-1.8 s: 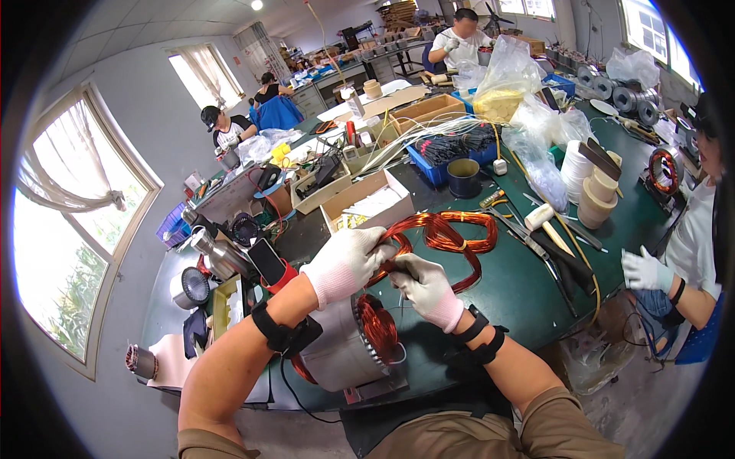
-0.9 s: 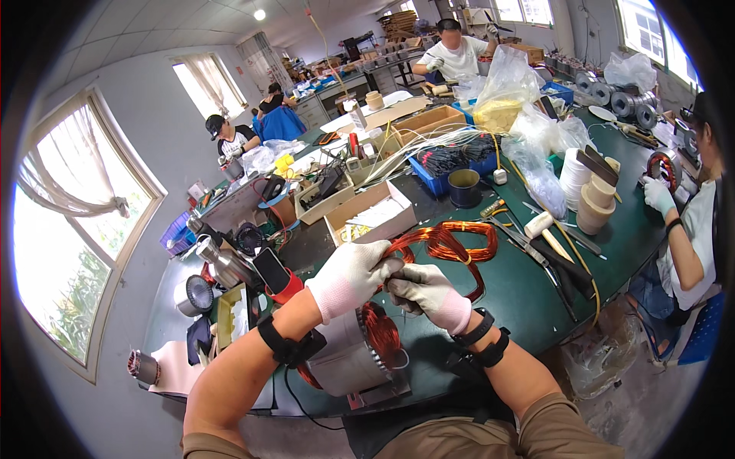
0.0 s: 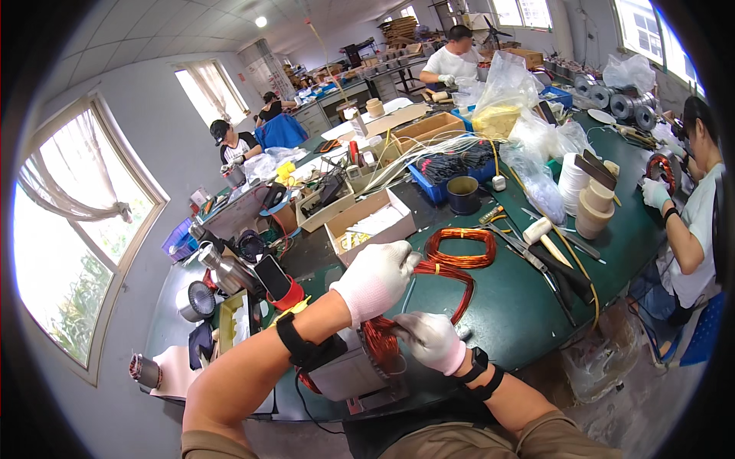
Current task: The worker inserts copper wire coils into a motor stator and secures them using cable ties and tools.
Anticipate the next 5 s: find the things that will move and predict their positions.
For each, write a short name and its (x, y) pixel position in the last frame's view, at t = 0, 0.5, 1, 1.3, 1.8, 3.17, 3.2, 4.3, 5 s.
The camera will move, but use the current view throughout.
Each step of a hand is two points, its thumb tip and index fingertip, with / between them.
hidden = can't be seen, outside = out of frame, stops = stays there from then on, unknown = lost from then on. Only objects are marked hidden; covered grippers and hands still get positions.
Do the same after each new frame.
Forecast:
copper wire coil: (431, 287) (436, 295) (424, 324) (420, 334) (413, 366) (412, 363) (412, 363) (405, 360) (411, 358)
metal motor stator: (347, 360) (347, 360) (314, 385) (306, 404) (302, 414) (308, 405) (308, 404) (316, 392) (315, 394)
small yellow coil tie: (438, 269) hidden hidden hidden (411, 336) (410, 341) (410, 342) (383, 356) (398, 351)
left hand: (419, 260)/(408, 263) (406, 280)/(396, 273) (282, 352)/(283, 344) (295, 367)/(304, 358) (295, 368)/(303, 358) (315, 368)/(320, 353) (315, 368)/(321, 353) (342, 363)/(346, 343) (354, 362)/(357, 340)
right hand: (396, 329)/(396, 323) (401, 325)/(419, 264) (402, 359)/(415, 306) (404, 357)/(398, 317) (393, 347)/(379, 337) (388, 341)/(383, 351) (387, 342)/(383, 352) (390, 352)/(366, 346) (394, 359)/(371, 346)

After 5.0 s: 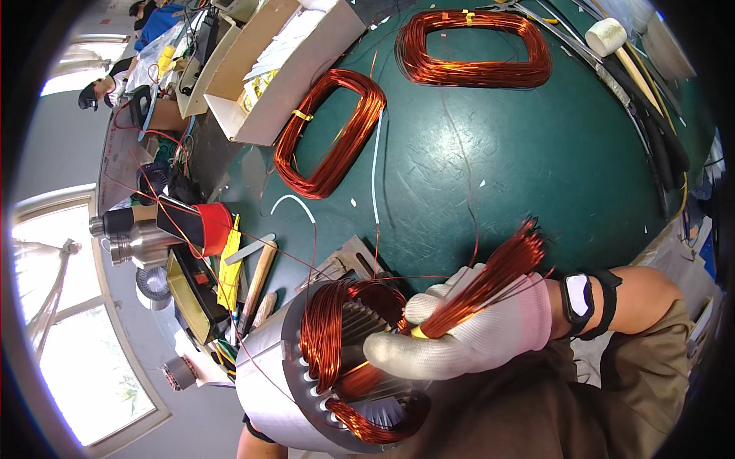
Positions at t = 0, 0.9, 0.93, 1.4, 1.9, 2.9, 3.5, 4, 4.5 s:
copper wire coil: (442, 319) (425, 304) (425, 302) (427, 306) (397, 331) (416, 268) (422, 256) stops
metal motor stator: (316, 367) (316, 363) (316, 363) (315, 361) (318, 368) (352, 320) (360, 299) stops
small yellow coil tie: (418, 333) (402, 320) (400, 323) (395, 334) hidden hidden hidden hidden hidden
left hand: (343, 345)/(331, 293) (357, 359)/(344, 304) (350, 361)/(334, 306) (330, 344)/(301, 301) (348, 374)/(328, 347) (338, 336)/(316, 325) (336, 322)/(323, 304) (333, 332)/(315, 320) (330, 330)/(303, 317)
right hand: (413, 347)/(362, 347) (415, 327)/(402, 310) (414, 329)/(403, 311) (412, 331)/(406, 316) (431, 342)/(410, 335) (423, 303)/(410, 269) (418, 299)/(394, 253) (425, 270)/(408, 237) (414, 280)/(405, 249)

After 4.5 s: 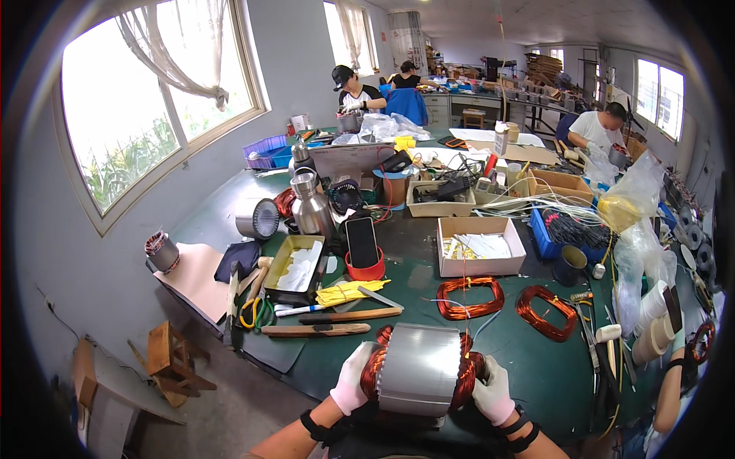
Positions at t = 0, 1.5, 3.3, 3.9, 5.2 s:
copper wire coil: (471, 367) (439, 375) (385, 421) (395, 400) (397, 391)
metal motor stator: (420, 368) (390, 375) (311, 393) (327, 381) (338, 378)
left hand: (387, 370)/(382, 351) (363, 381)/(369, 362) (332, 404)/(331, 392) (326, 411)/(325, 397) (336, 405)/(335, 390)
right hand: (459, 376)/(463, 364) (439, 389)/(442, 365) (445, 392)/(446, 384) (459, 395)/(459, 378) (453, 387)/(451, 379)

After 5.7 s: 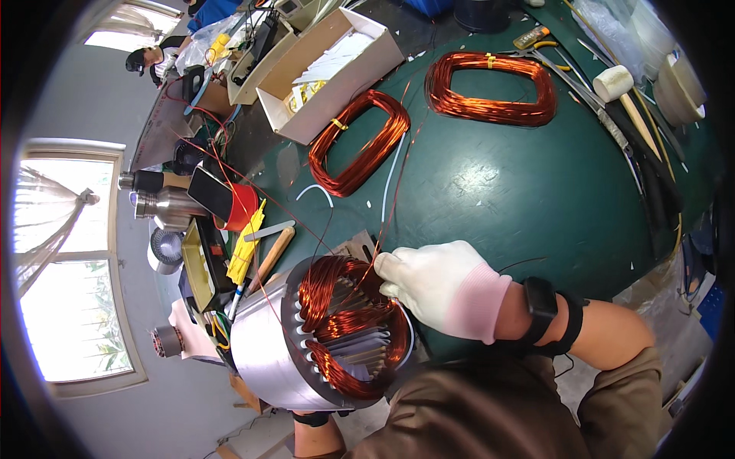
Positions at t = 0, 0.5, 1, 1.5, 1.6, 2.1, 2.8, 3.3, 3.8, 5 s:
copper wire coil: (354, 321) (362, 300) (392, 281) (405, 248) (404, 247) (306, 302) (326, 286) (326, 283) (322, 282) (311, 290)
metal motor stator: (308, 335) (320, 319) (335, 295) (353, 278) (353, 277) (354, 286) (373, 265) (375, 267) (374, 269) (364, 275)
left hand: (330, 353)/(315, 340) (295, 326)/(275, 315) (311, 305)/(279, 297) (318, 294)/(295, 276) (320, 297)/(299, 278) (323, 306)/(295, 288) (333, 288)/(320, 264) (340, 289)/(315, 261) (338, 275)/(324, 266) (330, 291)/(313, 269)
right hand: (395, 289)/(396, 277) (413, 293)/(385, 259) (387, 264)/(379, 247) (390, 256)/(388, 223) (394, 263)/(388, 235) (406, 273)/(368, 246) (419, 263)/(411, 246) (404, 257)/(371, 248) (393, 271)/(356, 253) (404, 258)/(389, 250)

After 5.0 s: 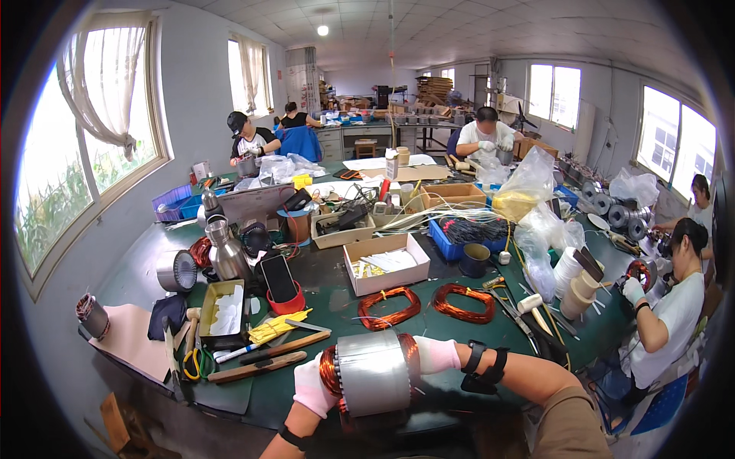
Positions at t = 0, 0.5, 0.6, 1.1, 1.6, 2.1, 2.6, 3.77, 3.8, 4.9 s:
copper wire coil: (330, 369) (331, 374) (333, 373) (326, 374) (330, 375) (325, 373) (325, 373) (397, 360) (401, 359) (363, 385)
metal motor stator: (372, 372) (375, 375) (377, 374) (370, 375) (374, 377) (369, 374) (368, 375) (419, 357) (420, 355) (400, 379)
left hand: (348, 372)/(341, 357) (350, 372)/(340, 361) (349, 372)/(340, 361) (350, 381)/(338, 356) (347, 371)/(341, 359) (347, 380)/(338, 359) (345, 370)/(338, 357) (345, 374)/(343, 354) (346, 375)/(343, 354) (341, 386)/(341, 362)
right hand: (399, 369)/(390, 365) (401, 375)/(383, 368) (396, 375)/(380, 366) (400, 369)/(397, 368) (399, 377)/(394, 372) (404, 370)/(403, 368) (404, 377)/(395, 371) (449, 376)/(428, 360) (453, 375)/(432, 361) (428, 376)/(426, 353)

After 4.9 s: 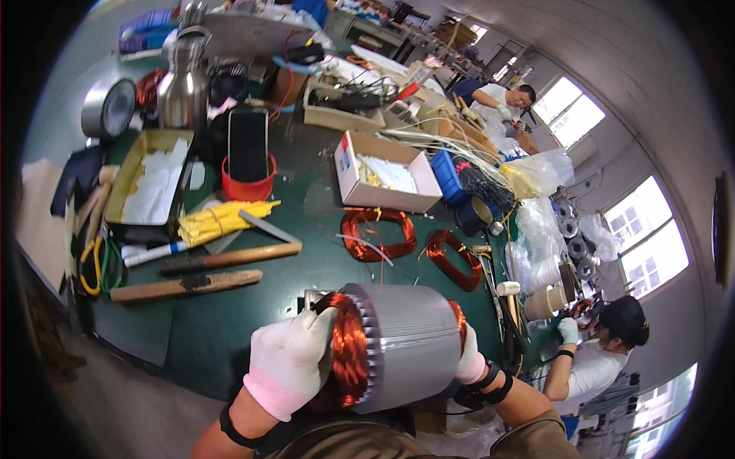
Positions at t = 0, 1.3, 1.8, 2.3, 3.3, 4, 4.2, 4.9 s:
copper wire coil: (345, 344) (306, 314) (300, 311) (297, 321) (295, 325) (302, 342) (306, 345) (291, 343)
metal motor stator: (402, 348) (365, 327) (358, 322) (359, 328) (356, 334) (366, 342) (377, 337) (362, 345)
small yellow coil tie: hidden hidden hidden hidden hidden (284, 321) (239, 306) hidden
left hand: (320, 347)/(331, 312) (331, 313)/(316, 302) (327, 324)/(320, 300) (309, 319)/(316, 295) (281, 322)/(301, 306) (276, 323)/(285, 323) (230, 310)/(240, 306) (362, 148)/(367, 150)
right hand: (425, 345)/(424, 313) (386, 332)/(373, 313) (383, 320)/(378, 308) (386, 322)/(387, 317) (383, 331)/(385, 323) (400, 342)/(391, 327) (399, 344)/(388, 321) (395, 343)/(390, 332)

